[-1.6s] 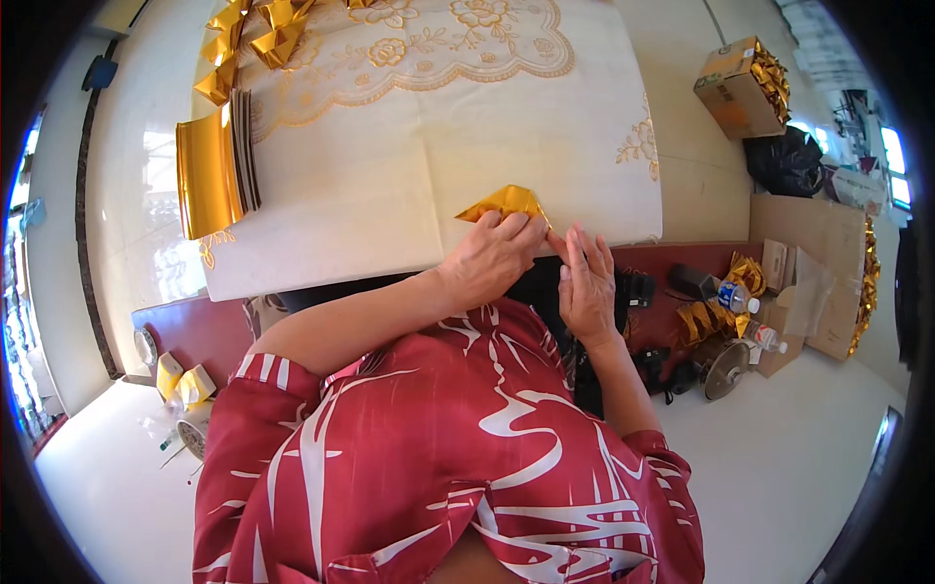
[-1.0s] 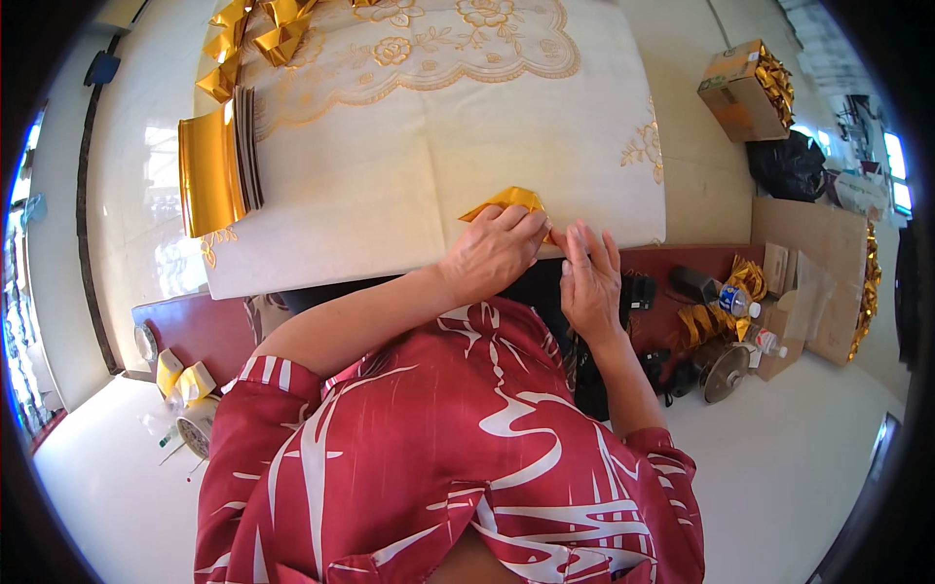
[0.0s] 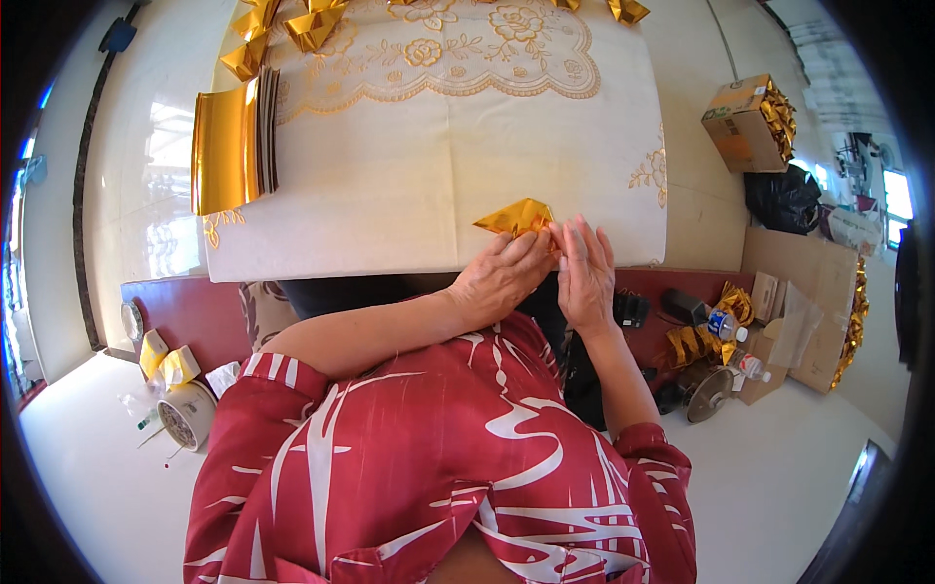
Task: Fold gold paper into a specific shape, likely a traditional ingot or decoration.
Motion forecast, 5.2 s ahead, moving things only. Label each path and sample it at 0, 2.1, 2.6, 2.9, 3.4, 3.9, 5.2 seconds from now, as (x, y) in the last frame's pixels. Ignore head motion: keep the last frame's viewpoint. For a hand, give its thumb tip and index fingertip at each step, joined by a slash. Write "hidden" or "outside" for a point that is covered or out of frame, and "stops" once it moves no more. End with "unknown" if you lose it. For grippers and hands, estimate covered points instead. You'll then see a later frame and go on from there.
folded gold paper ingot: (517, 219) (530, 195) (528, 176) (534, 171) (529, 192) (523, 226) (511, 192)
left hand: (530, 284)/(552, 253) (519, 245)/(530, 215) (534, 263)/(532, 205) (536, 272)/(528, 208) (526, 272)/(527, 215) (498, 239)/(514, 201) (498, 266)/(517, 215)
right hand: (563, 259)/(567, 222) (537, 254)/(553, 212) (524, 219)/(530, 176) (532, 204)/(539, 163) (544, 200)/(543, 160) (543, 236)/(548, 226) (501, 155)/(501, 112)

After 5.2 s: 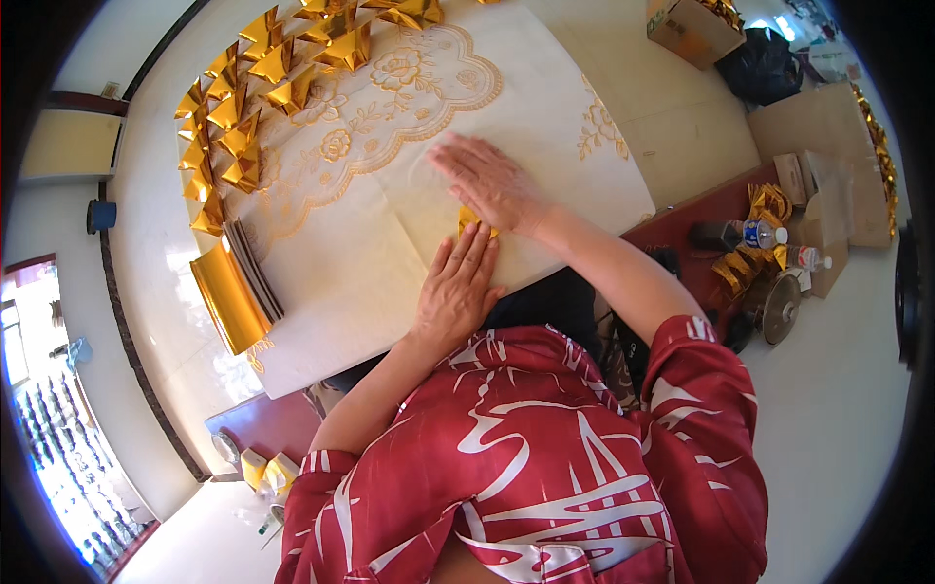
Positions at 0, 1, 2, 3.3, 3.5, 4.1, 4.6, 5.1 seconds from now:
folded gold paper ingot: (475, 222) (491, 219) (456, 201) (442, 170) (434, 178) (431, 195) (438, 200) (429, 213)
left hand: (499, 292)/(492, 238) (473, 295)/(471, 261) (425, 212)/(429, 208) (437, 201)/(440, 220) (429, 210)/(430, 228) (423, 199)/(422, 199) (423, 203)/(422, 215) (417, 239)/(411, 240)
right hand: (450, 192)/(426, 157) (539, 217)/(522, 190) (463, 157)/(464, 154) (424, 104)/(444, 128) (418, 115)/(435, 136) (415, 134)/(429, 158) (416, 161)/(418, 181) (441, 141)/(447, 142)

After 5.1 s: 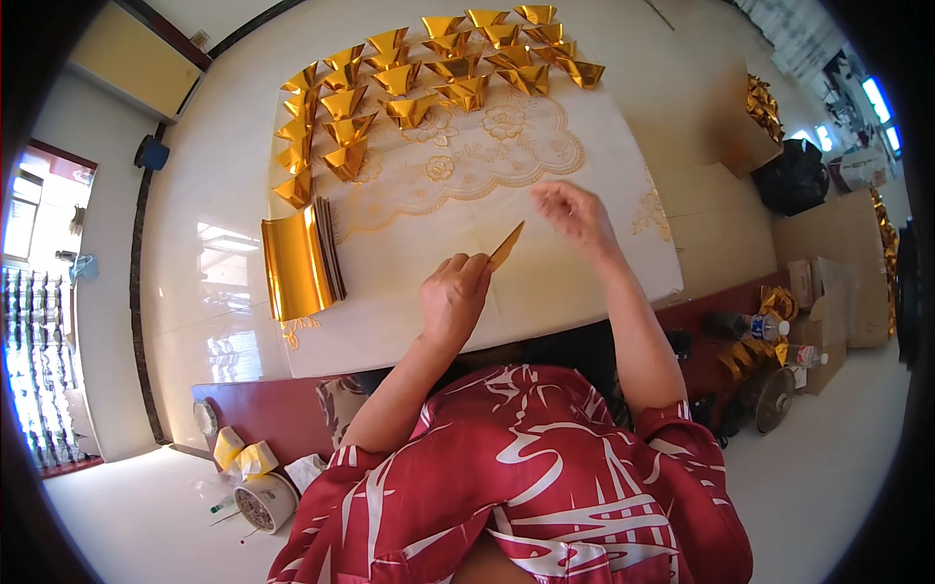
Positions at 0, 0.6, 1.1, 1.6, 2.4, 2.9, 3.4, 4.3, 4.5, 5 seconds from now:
folded gold paper ingot: (504, 248) (484, 248) stops
left hand: (489, 267)/(483, 267) (468, 267)/(455, 247) (460, 266)/(452, 248) (451, 266)/(451, 250) (447, 272)/(449, 248) (454, 269)/(453, 254) (450, 267)/(450, 256) (454, 270)/(454, 252) (451, 266)/(449, 251) (457, 273)/(457, 262)
right hand: (535, 190)/(535, 193) (516, 237)/(519, 238) (514, 253)/(517, 242) (513, 263)/(519, 249) (524, 260)/(512, 232) (519, 256)/(512, 236) (513, 254)/(509, 239) stops

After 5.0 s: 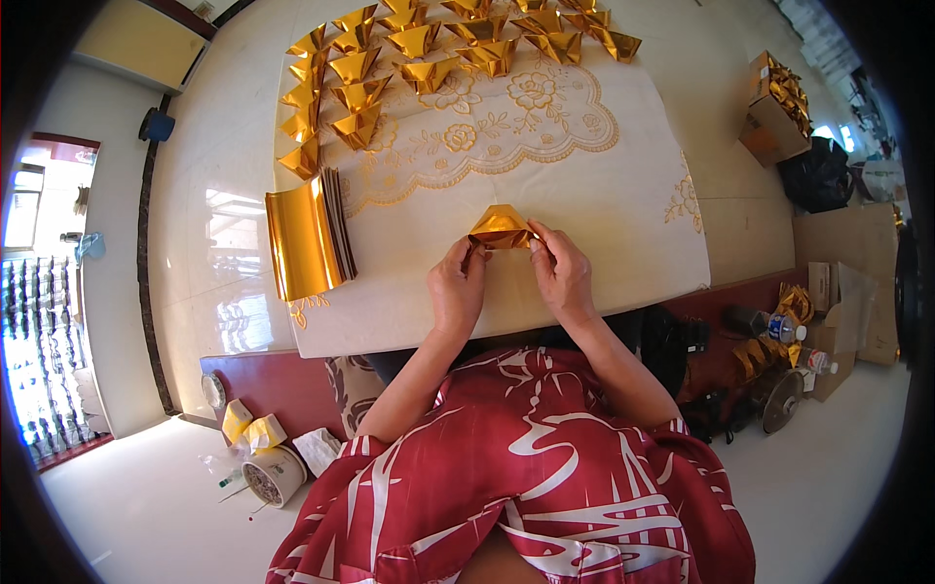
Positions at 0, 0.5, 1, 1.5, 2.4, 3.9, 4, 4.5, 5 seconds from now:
folded gold paper ingot: (500, 228) (499, 231) (500, 230) (494, 221) (480, 185) (429, 108) stops
left hand: (476, 252)/(476, 240) (474, 249)/(472, 227) (472, 246)/(474, 228) (465, 224)/(464, 212) (486, 215)/(462, 187) (440, 148)/(421, 128) (447, 172)/(430, 147) (419, 277)/(394, 242) (371, 296)/(342, 271)
right hand: (535, 241)/(531, 220) (533, 241)/(531, 222) (531, 241)/(532, 222) (525, 228)/(527, 208) (522, 202)/(532, 176) (465, 138)/(463, 122) (462, 162)/(454, 143) (508, 269)/(494, 249) (508, 268)/(496, 250)

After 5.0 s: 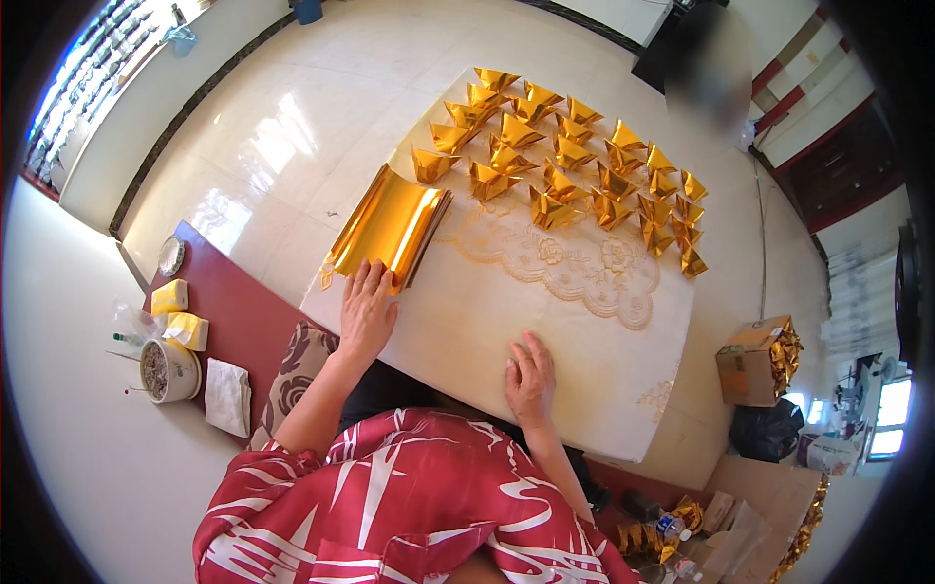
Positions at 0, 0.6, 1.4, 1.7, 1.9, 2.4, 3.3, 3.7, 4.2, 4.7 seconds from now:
gold foil sheet with white back: (386, 226) (381, 218) (582, 355) (570, 390) (564, 400) (568, 394) (569, 385) stops
left hand: (391, 307)/(386, 271) (355, 266)/(349, 268) (539, 375)/(549, 372) (503, 408)/(512, 383) (483, 414)/(524, 384) (522, 393)/(515, 387) (533, 372)/(518, 368) (530, 371)/(529, 352) (534, 372)/(536, 356) (541, 436)/(569, 400)

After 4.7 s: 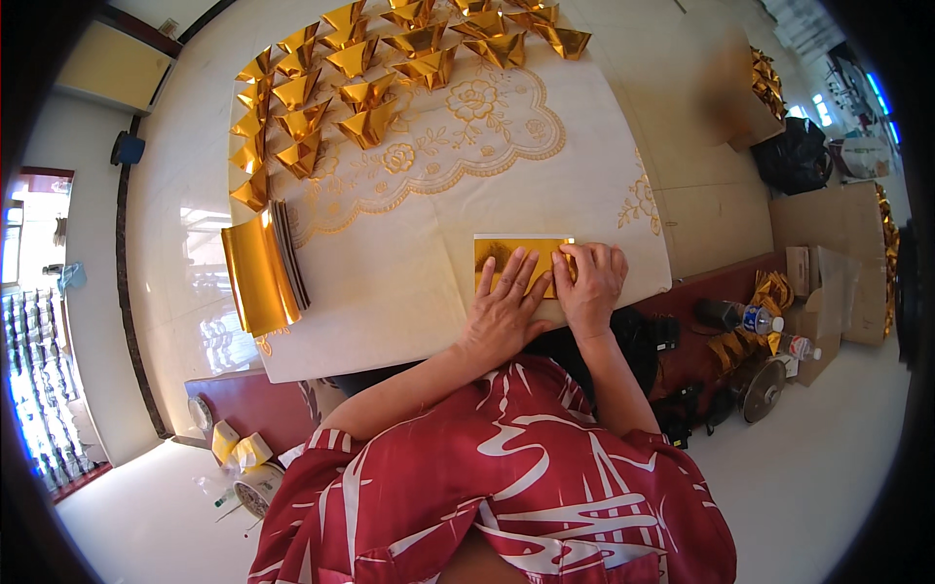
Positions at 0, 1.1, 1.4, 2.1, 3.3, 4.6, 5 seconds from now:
right hand: (559, 256)/(567, 250) (556, 321)/(558, 289) (554, 328)/(553, 295) (586, 318)/(572, 297) (587, 310)/(569, 298) (572, 286)/(577, 281) (574, 276)/(585, 277)

